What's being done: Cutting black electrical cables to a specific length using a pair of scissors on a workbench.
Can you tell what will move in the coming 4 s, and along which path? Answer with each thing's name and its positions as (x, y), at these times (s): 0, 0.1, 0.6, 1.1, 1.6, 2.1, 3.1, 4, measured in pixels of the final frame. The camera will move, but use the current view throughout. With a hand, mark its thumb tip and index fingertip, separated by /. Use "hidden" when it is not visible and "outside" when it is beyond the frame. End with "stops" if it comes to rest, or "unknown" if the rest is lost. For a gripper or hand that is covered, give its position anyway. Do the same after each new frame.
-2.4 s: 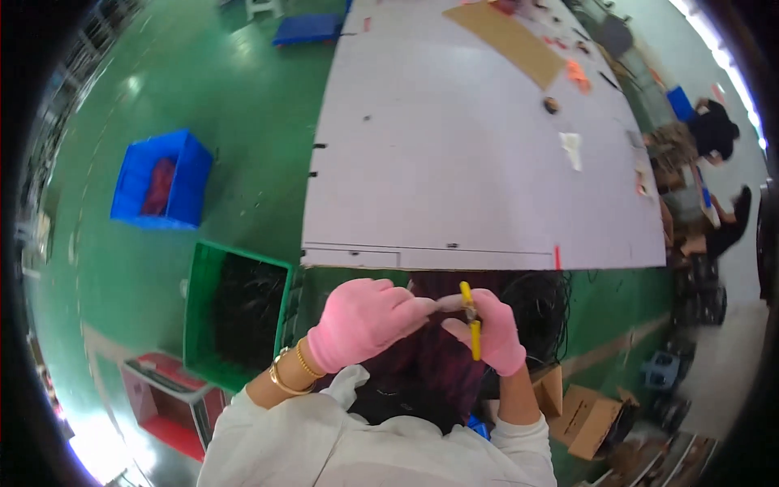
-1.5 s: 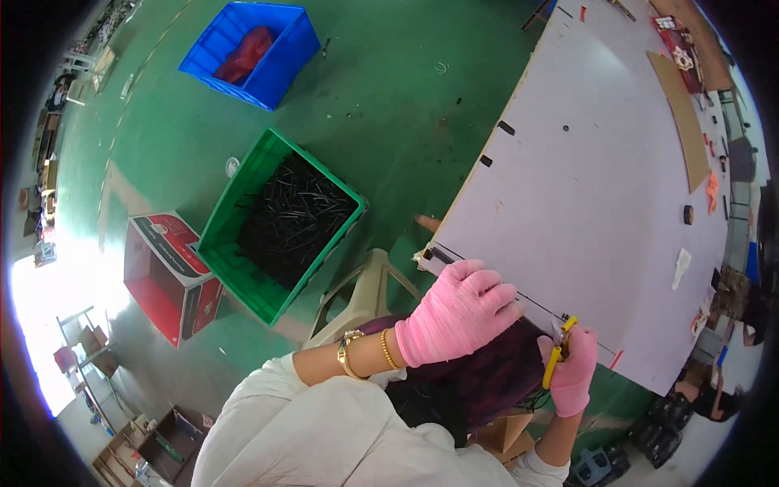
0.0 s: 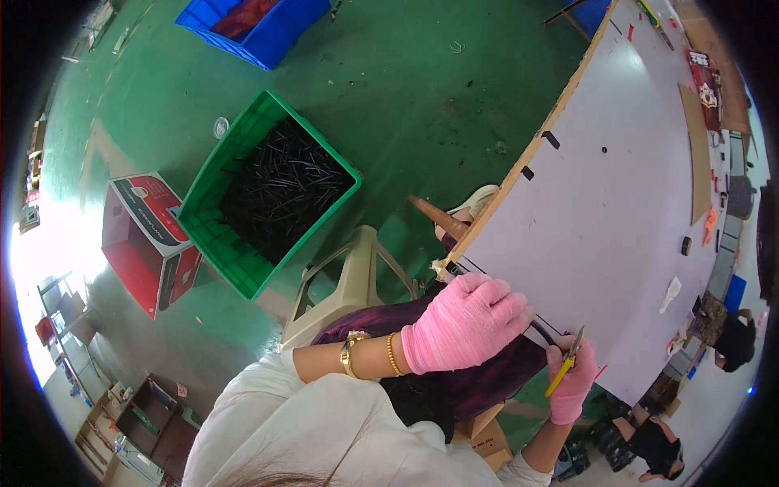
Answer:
yellow-handled scissors: (568, 358) (569, 358) (569, 357) (569, 354) (557, 357) (550, 321) (536, 296) (578, 380)
long black cable: (542, 330) (542, 330) (543, 328) (544, 327) (534, 323) (529, 315) (523, 309) (537, 344)
left hand: (502, 326)/(527, 313) (505, 323)/(528, 310) (507, 322)/(528, 308) (505, 322)/(529, 308) (499, 313)/(524, 307) (494, 310)/(518, 306) (512, 311)/(524, 306) (507, 329)/(513, 325)
right hand: (548, 353)/(561, 348) (549, 352)/(562, 346) (551, 350)/(563, 344) (555, 347)/(564, 344) (545, 344)/(556, 342) (536, 328)/(556, 327) (535, 313)/(548, 309) (552, 370)/(562, 367)

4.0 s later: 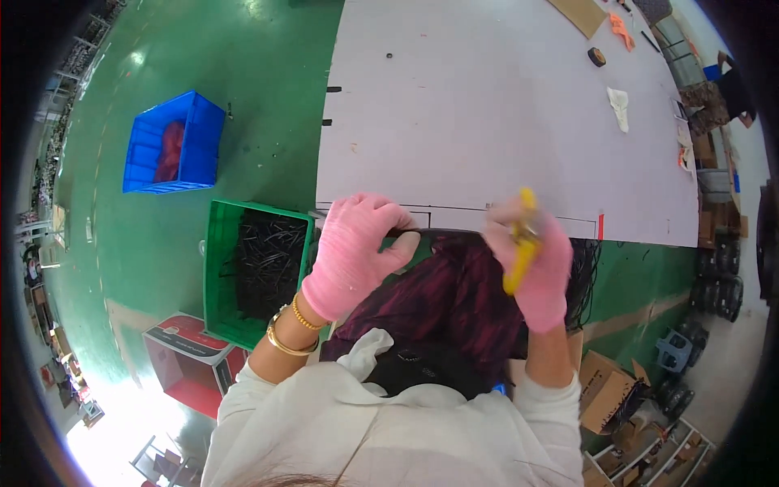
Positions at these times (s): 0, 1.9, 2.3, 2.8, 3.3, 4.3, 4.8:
yellow-handled scissors: (525, 237) (491, 342) (499, 277) (487, 272) (671, 316) (488, 292) (481, 235)
long black cable: (450, 233) hidden hidden (418, 263) (454, 246) (406, 280) (408, 235)
short black cable piece: hidden (385, 281) (268, 287) hidden hidden hidden hidden
left hand: (407, 236)/(405, 229) (395, 313)/(437, 304) (284, 301)/(286, 266) (423, 281)/(434, 261) (221, 194)/(253, 181) (367, 272)/(388, 272) (398, 247)/(403, 229)
right hand: (479, 244)/(493, 236) (438, 348)/(441, 342) (469, 274)/(467, 271) (452, 280)/(463, 267) (661, 317)/(664, 312) (457, 307)/(458, 281) (466, 247)/(466, 231)

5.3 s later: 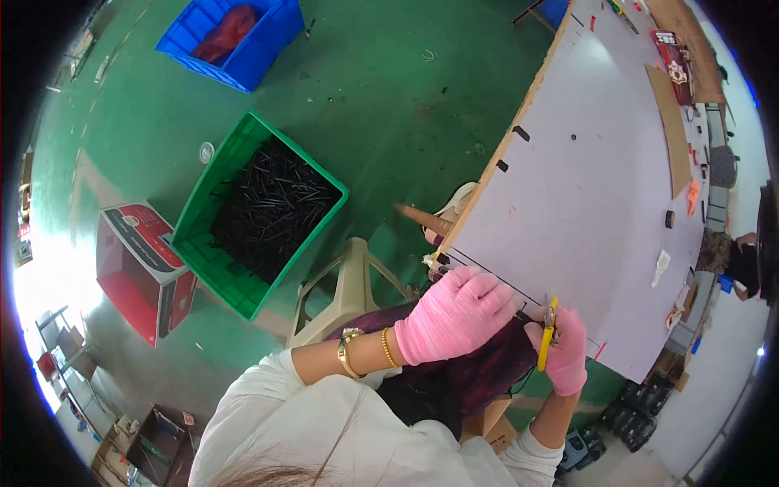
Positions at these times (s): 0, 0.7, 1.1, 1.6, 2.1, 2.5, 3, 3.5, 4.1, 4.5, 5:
yellow-handled scissors: (549, 329) (552, 328) (549, 327) (543, 313) (536, 285) (530, 276) (526, 273) (548, 333) (460, 369) (460, 367) (460, 380)
long black cable: (522, 315) (523, 316) (520, 316) (516, 310) (511, 302) (513, 300) (505, 296) (516, 315) (539, 353) (539, 352) (550, 364)
left hand: (492, 313)/(518, 298) (494, 314)/(510, 300) (493, 308)/(511, 299) (489, 308)/(511, 302) (491, 300)/(507, 296) (504, 304)/(513, 298) (503, 304)/(511, 294) (494, 310)/(500, 304) (493, 343)/(498, 341) (493, 342)/(497, 341) (496, 368)/(523, 365)
right hand: (533, 328)/(540, 319) (536, 330)/(540, 321) (534, 330)/(539, 320) (527, 321)/(542, 318) (524, 306)/(545, 307) (527, 303)/(540, 305) (525, 304)/(536, 300) (541, 330)/(553, 333) (434, 376)/(446, 369) (441, 369)/(442, 369) (435, 388)/(441, 390)

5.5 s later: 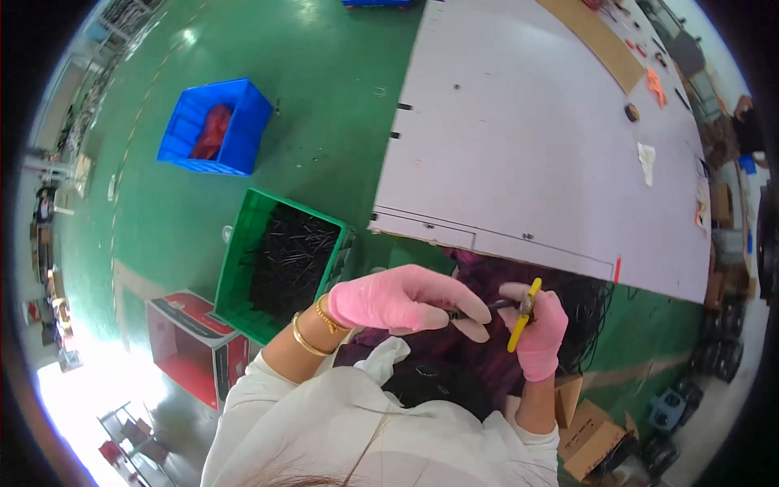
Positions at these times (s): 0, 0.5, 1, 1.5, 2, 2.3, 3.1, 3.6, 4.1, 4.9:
yellow-handled scissors: (525, 312) (481, 251) (473, 241) (474, 241) (471, 241) (469, 240) (498, 230) (489, 223) (483, 222) (481, 331)
long black cable: (498, 304) (448, 253) (401, 229) (404, 229) (405, 229) (403, 228) (464, 245) (466, 243) (466, 243) (500, 262)
left hand: (427, 319)/(473, 309) (401, 294)/(414, 279) (448, 260)/(452, 243) (447, 263)/(454, 246) (447, 263)/(453, 248) (445, 262)/(452, 246) (426, 253)/(446, 238) (443, 246)/(454, 237) (460, 249)/(465, 237) (450, 262)/(453, 254)
right hand: (502, 312)/(514, 296) (468, 264)/(489, 256) (464, 256)/(482, 245) (466, 256)/(479, 247) (467, 256)/(486, 245) (464, 255)/(481, 244) (490, 244)/(516, 241) (487, 241)/(512, 239) (486, 238)/(507, 238) (460, 332)/(471, 334)

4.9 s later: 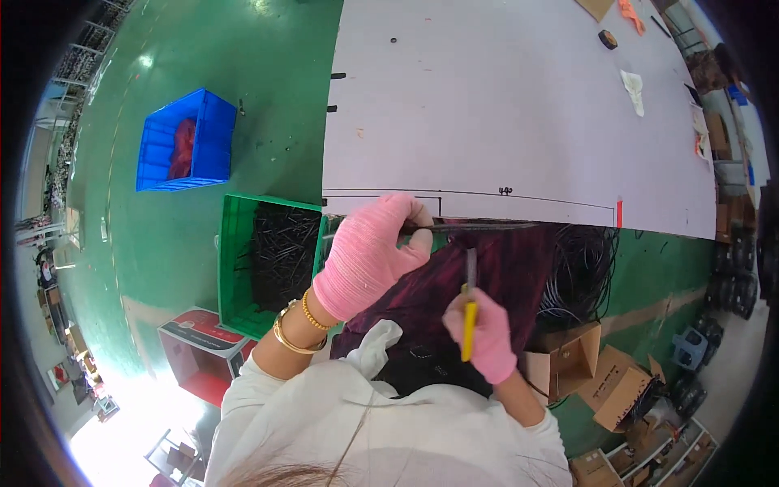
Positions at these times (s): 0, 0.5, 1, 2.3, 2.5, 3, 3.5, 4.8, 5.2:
yellow-handled scissors: (470, 304) (444, 302) (443, 303) (439, 219) (415, 209) (415, 202) (417, 202) (469, 189) (460, 184)
long black cable: (475, 226) (479, 239) (478, 239) (400, 217) (370, 211) (355, 203) (358, 204) (430, 214) (444, 215)
left hand: (417, 235)/(418, 226) (418, 251)/(420, 243) (414, 255)/(433, 226) (337, 270)/(337, 254) (394, 259)/(397, 244) (400, 240)/(395, 224) (401, 242)/(394, 225) (390, 235)/(400, 216) (427, 221)/(434, 207)
right hand: (447, 309)/(460, 309) (417, 316)/(429, 313) (418, 317)/(429, 319) (442, 236)/(450, 218) (416, 223)/(430, 212) (414, 218)/(426, 204) (417, 218)/(430, 204) (458, 209)/(497, 199) (455, 205)/(492, 200)

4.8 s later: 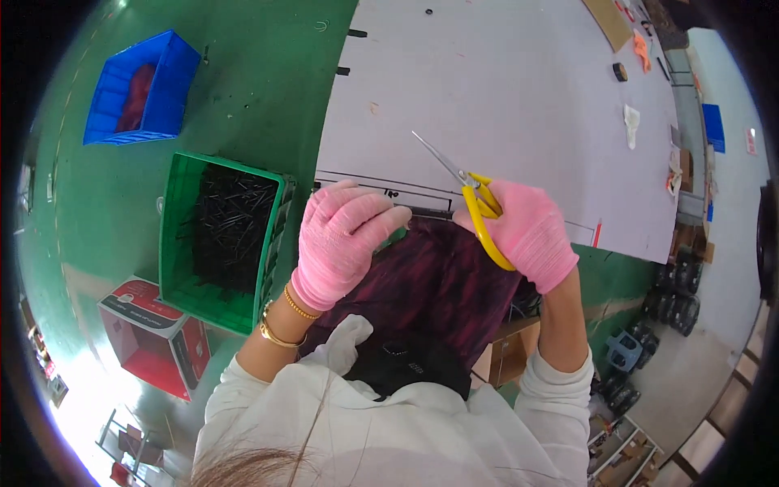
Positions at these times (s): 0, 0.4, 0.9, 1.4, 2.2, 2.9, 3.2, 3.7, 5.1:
yellow-handled scissors: (472, 191) (462, 183) (453, 182) (539, 268) (429, 300) (433, 313) (507, 286) (432, 219) (416, 196)
long black cable: (431, 213) (443, 215) (435, 212) (458, 221) (493, 246) (513, 252) (485, 255) (384, 211) (342, 189)
short black cable piece: hidden hidden hidden hidden hidden (438, 257) (435, 276) hidden hidden
left hand: (384, 231)/(402, 213) (426, 219)/(439, 207) (427, 217)/(435, 205) (416, 217)/(419, 205) (431, 255)/(429, 248) (437, 276)/(481, 256) (424, 289)/(470, 268) (341, 268)/(349, 252) (397, 240)/(397, 222)
right hand: (460, 210)/(498, 206) (456, 206)/(490, 205) (459, 203)/(485, 202) (488, 265)/(498, 269) (416, 302)/(412, 311) (406, 324)/(417, 329) (472, 278)/(490, 261) (424, 236)/(448, 225) (416, 215)/(433, 197)

